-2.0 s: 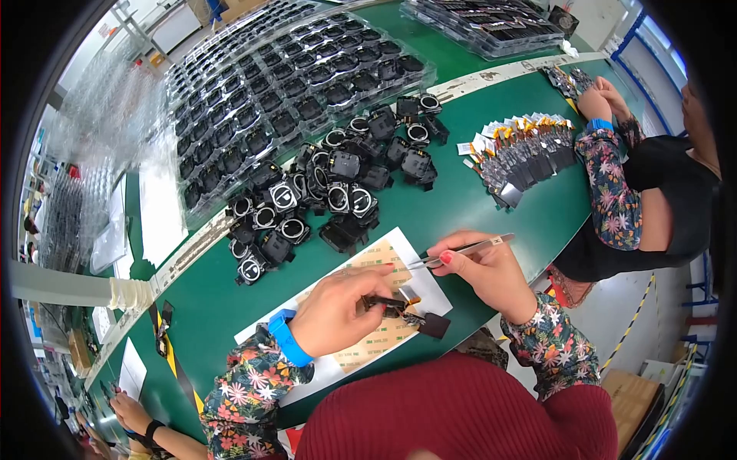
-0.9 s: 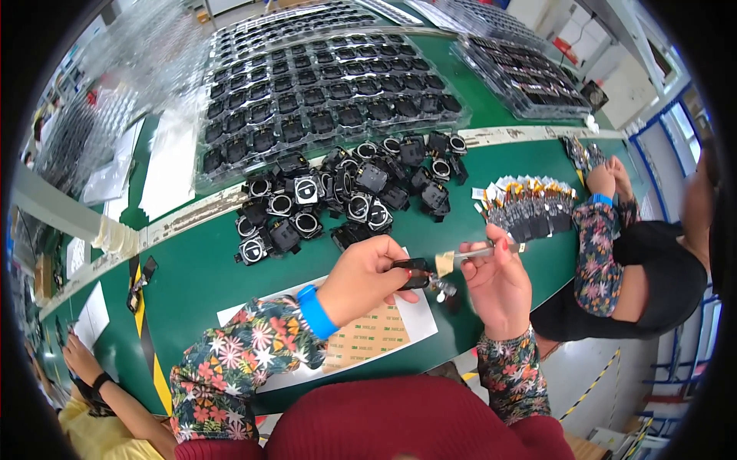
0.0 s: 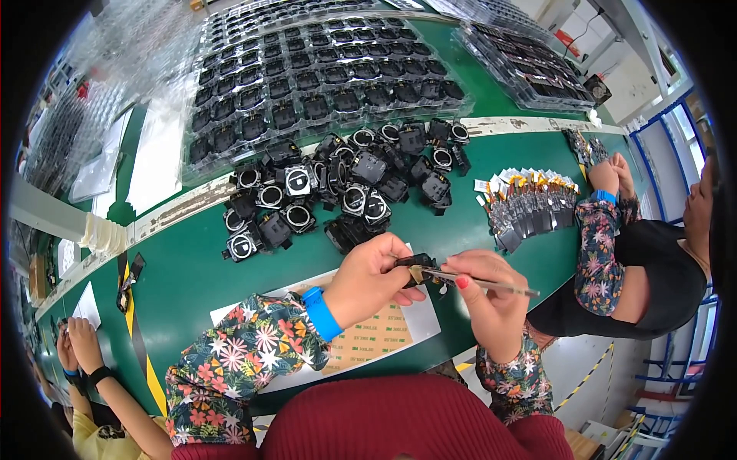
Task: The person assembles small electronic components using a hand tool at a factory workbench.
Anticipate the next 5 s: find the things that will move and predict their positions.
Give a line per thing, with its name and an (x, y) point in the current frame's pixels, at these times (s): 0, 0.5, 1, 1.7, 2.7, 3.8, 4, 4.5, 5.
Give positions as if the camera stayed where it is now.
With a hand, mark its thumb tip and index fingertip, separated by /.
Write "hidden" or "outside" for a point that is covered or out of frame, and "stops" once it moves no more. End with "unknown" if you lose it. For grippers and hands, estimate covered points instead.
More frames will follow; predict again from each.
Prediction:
metal tweezers: (479, 283) (446, 317) (435, 259) hidden (396, 317) (499, 212) (489, 245) (414, 323) (401, 329)
black watch housing with flex circuit attached: (419, 268) (416, 266) (416, 265) (414, 261) (135, 280) stops
black watch housing: (241, 246) (241, 246) (241, 246) (241, 246) (245, 241) (379, 274) (377, 284) stops
flex circuit with battery and screen: hidden hidden hidden hidden hidden (495, 219) (440, 252) (401, 283) (401, 283)
left hand: (410, 269)/(411, 262) (409, 270)/(412, 258) (412, 270)/(418, 259) (419, 272)/(420, 252) (235, 256)/(227, 228) (370, 281)/(384, 268) (370, 285)/(383, 274) (373, 296)/(388, 275) (372, 298)/(389, 277)
right hand: (460, 274)/(456, 258) (441, 305)/(430, 296) (432, 267)/(440, 252) (478, 255)/(476, 248) (401, 311)/(381, 296) (504, 216)/(501, 213) (454, 244)/(451, 239) (428, 302)/(393, 282) (421, 308)/(389, 288)

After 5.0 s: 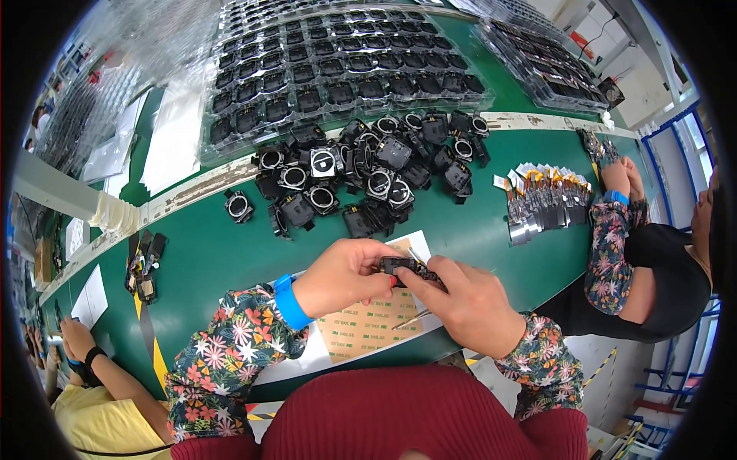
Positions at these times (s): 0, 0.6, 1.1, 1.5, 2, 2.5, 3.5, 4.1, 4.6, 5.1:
metal tweezers: (419, 315) (410, 322) (509, 244) (473, 249) (469, 249) (490, 234) (494, 247) (494, 268) (496, 334) (426, 249)
black watch housing: (395, 268) (387, 273) (391, 289) (391, 289) (397, 289) (396, 284) (422, 257) (421, 255) (421, 251) (407, 250)
flex circuit with battery and screen: (421, 269) (411, 276) (421, 306) (418, 310) (422, 311) (431, 302) (456, 264) (448, 254) (449, 253) (430, 257)
small tan adhesive pad: hidden hidden hidden (410, 264) (408, 264) (430, 249) (426, 266) (427, 261) (420, 257) hidden
left hand: (392, 283)/(409, 263) (384, 278)/(395, 271) (391, 294)/(401, 285) (385, 292)/(397, 279) (389, 292)/(400, 284) (384, 284)/(401, 276) (421, 263)/(428, 253) (421, 259)/(428, 253) (422, 255)/(427, 245) (413, 260)/(417, 249)
right hand: (439, 295)/(410, 273) (426, 308)/(402, 278) (511, 233)/(474, 229) (454, 251)/(447, 249) (454, 249)/(441, 241) (490, 228)/(474, 220) (488, 239)/(474, 227) (473, 260)/(469, 241) (451, 301)/(448, 289) (425, 257)/(436, 243)

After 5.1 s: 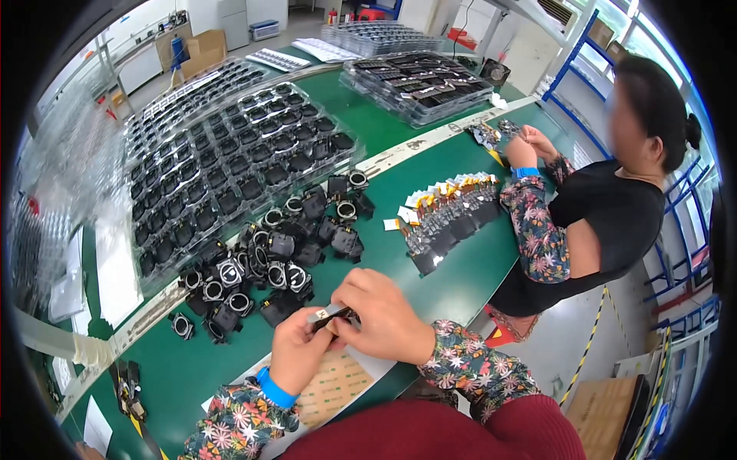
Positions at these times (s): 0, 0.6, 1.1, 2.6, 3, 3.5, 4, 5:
metal tweezers: (339, 313) (390, 316) (355, 357) (360, 304) (404, 248) (409, 255) (415, 277) (371, 362)
black watch housing: (325, 319) (325, 325) (176, 351) hidden hidden hidden hidden hidden
black watch housing: (182, 325) (182, 325) (182, 325) (238, 314) (338, 341) (335, 332) (339, 334) (333, 326)
flex circuit with battery and screen: (348, 317) (351, 323) (197, 334) hidden hidden hidden hidden hidden
flex circuit with battery and screen: hidden hidden hidden hidden (411, 230) (411, 275) (385, 307) (350, 322)
left hand: (334, 324)/(336, 314) (332, 326)/(326, 323) (183, 354)/(176, 333) (221, 311)/(247, 298) (331, 327)/(346, 335) (340, 338)/(347, 325) (343, 345)/(341, 332) (328, 333)/(336, 319)
right hand: (342, 319)/(345, 305) (362, 306)/(367, 288) (360, 348)/(322, 331) (372, 290)/(365, 282) (420, 246)/(420, 240) (411, 250)/(411, 252) (383, 299)/(372, 277) (380, 338)/(345, 329)

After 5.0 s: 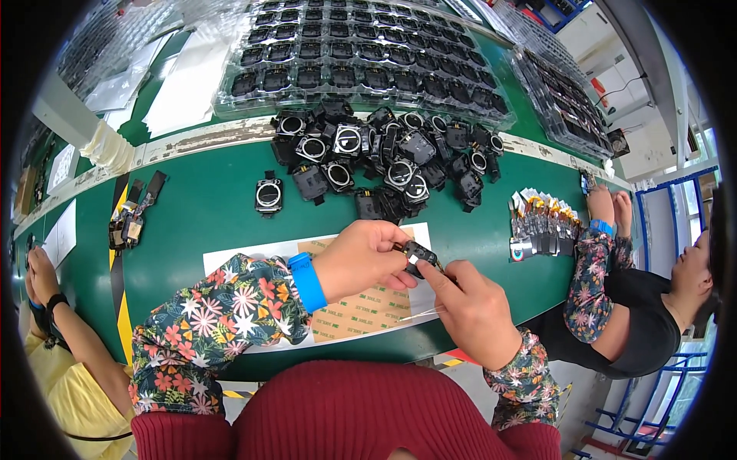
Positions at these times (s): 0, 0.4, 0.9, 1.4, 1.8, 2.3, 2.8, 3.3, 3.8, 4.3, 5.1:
metal tweezers: (428, 313) (428, 314) (427, 316) (532, 260) (483, 232) (465, 234) (466, 225) (461, 241) (468, 229) (470, 228) (499, 236)
black watch housing: (417, 258) (417, 261) (411, 265) (411, 280) (400, 268) (398, 278) (404, 279) (408, 280) (414, 281) (410, 283) (406, 251)
flex circuit with battery and screen: (433, 262) (435, 267) (433, 271) (435, 304) (427, 297) (428, 304) (431, 310) (434, 311) (434, 311) (431, 309) (437, 274)
small tan adhesive pad: hidden hidden hidden hidden hidden (405, 237) (405, 237) (405, 237) (402, 233) (405, 235) (432, 254)
left hand: (406, 261)/(417, 252) (407, 263)/(416, 256) (405, 266)/(405, 260) (406, 284)/(414, 278) (395, 269)/(401, 257) (388, 275)/(400, 267) (396, 279)/(406, 272) (400, 281)/(410, 271) (403, 278)/(407, 272) (400, 281)/(409, 275) (405, 252)/(409, 243)
right hand: (448, 295)/(428, 267) (452, 300)/(429, 266) (446, 302)/(422, 267) (523, 248)/(494, 242) (469, 224)/(459, 227) (443, 232)/(440, 226) (446, 222)/(439, 217) (437, 235)/(435, 224) (447, 222)/(442, 214) (452, 223)/(449, 212) (491, 232)/(482, 213)

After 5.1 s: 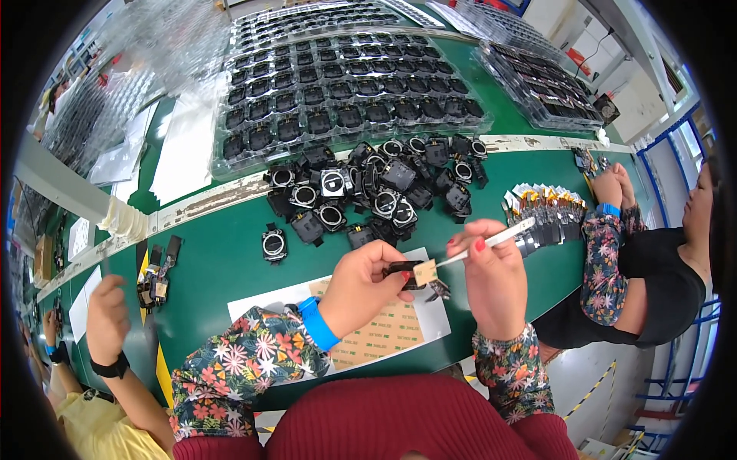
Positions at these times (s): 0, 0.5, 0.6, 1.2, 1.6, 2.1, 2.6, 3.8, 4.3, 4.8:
metal tweezers: (486, 243) (481, 261) (481, 261) (479, 279) (472, 321) (426, 248) (423, 255) (391, 305) (390, 304) (381, 308)
black watch housing: (405, 273) (410, 268) (409, 268) (411, 270) (411, 272) (419, 269) (418, 269) (155, 272) hidden hidden
flex circuit with battery and screen: (438, 289) (439, 282) (439, 282) (437, 282) (431, 280) (441, 270) (438, 268) (167, 257) hidden hidden
small tan adhesive pad: (425, 273) (411, 278) (411, 277) (412, 278) (412, 279) hidden hidden hidden hidden hidden
empty clear plastic tray: (184, 52) (184, 52) (184, 52) (184, 52) (184, 52) (184, 52) (184, 52) (184, 52) (184, 52) (165, 31)
left hand: (405, 273)/(407, 264) (405, 274)/(405, 266) (407, 272)/(406, 264) (408, 273)/(410, 266) (409, 275)/(413, 267) (410, 278)/(412, 267) (409, 275)/(412, 266) (160, 277)/(155, 277) (199, 114)/(189, 97) (188, 76)/(176, 63)
right hand: (476, 242)/(467, 225) (451, 261)/(450, 252) (451, 262)/(451, 252) (443, 273)/(444, 266) (440, 295)/(442, 286) (425, 276)/(436, 262) (421, 272)/(435, 266) (393, 312)/(390, 289) (391, 313)/(386, 289) (388, 312)/(380, 287)

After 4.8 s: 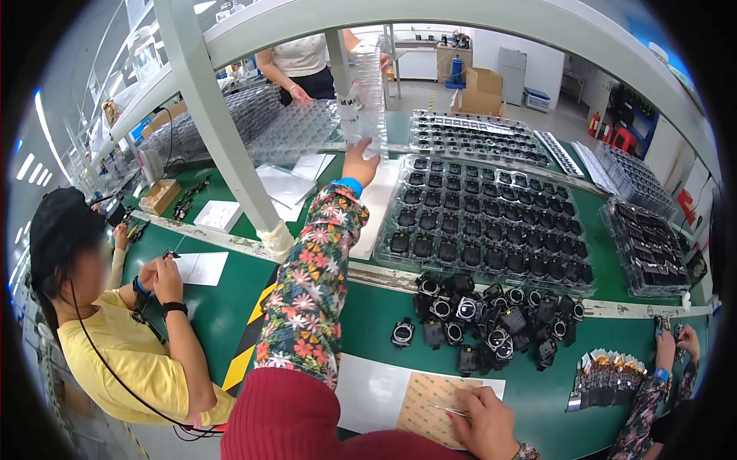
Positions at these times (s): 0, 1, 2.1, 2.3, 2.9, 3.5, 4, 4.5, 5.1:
metal tweezers: (455, 411) hidden (455, 401) (462, 402) (589, 389) (590, 378) (535, 363) (477, 392) (452, 417)
black watch housing: (402, 333) (402, 333) (402, 333) (401, 332) (397, 329) (453, 386) (452, 381) (453, 396) (459, 395)
flex circuit with battery and screen: hidden hidden hidden hidden (580, 387) (585, 380) (508, 377) (488, 395) (476, 403)
empty clear plastic tray: (366, 101) (328, 114) (328, 114) (328, 114) hidden hidden hidden hidden hidden
left hand: (379, 157)/(371, 138) outside (446, 455)/(458, 457) (427, 362)/(436, 357) (399, 338)/(406, 316) (451, 374)/(471, 377) (452, 389)/(473, 373) (452, 401)/(466, 386) (453, 401)/(466, 393)
right hand: (458, 415)/(463, 395) (456, 409)/(463, 391) (451, 414)/(458, 396) (469, 412)/(474, 402) (585, 397)/(593, 391) (590, 386)/(592, 385) (514, 378)/(522, 352) (490, 402)/(489, 388) (478, 422)/(467, 400)

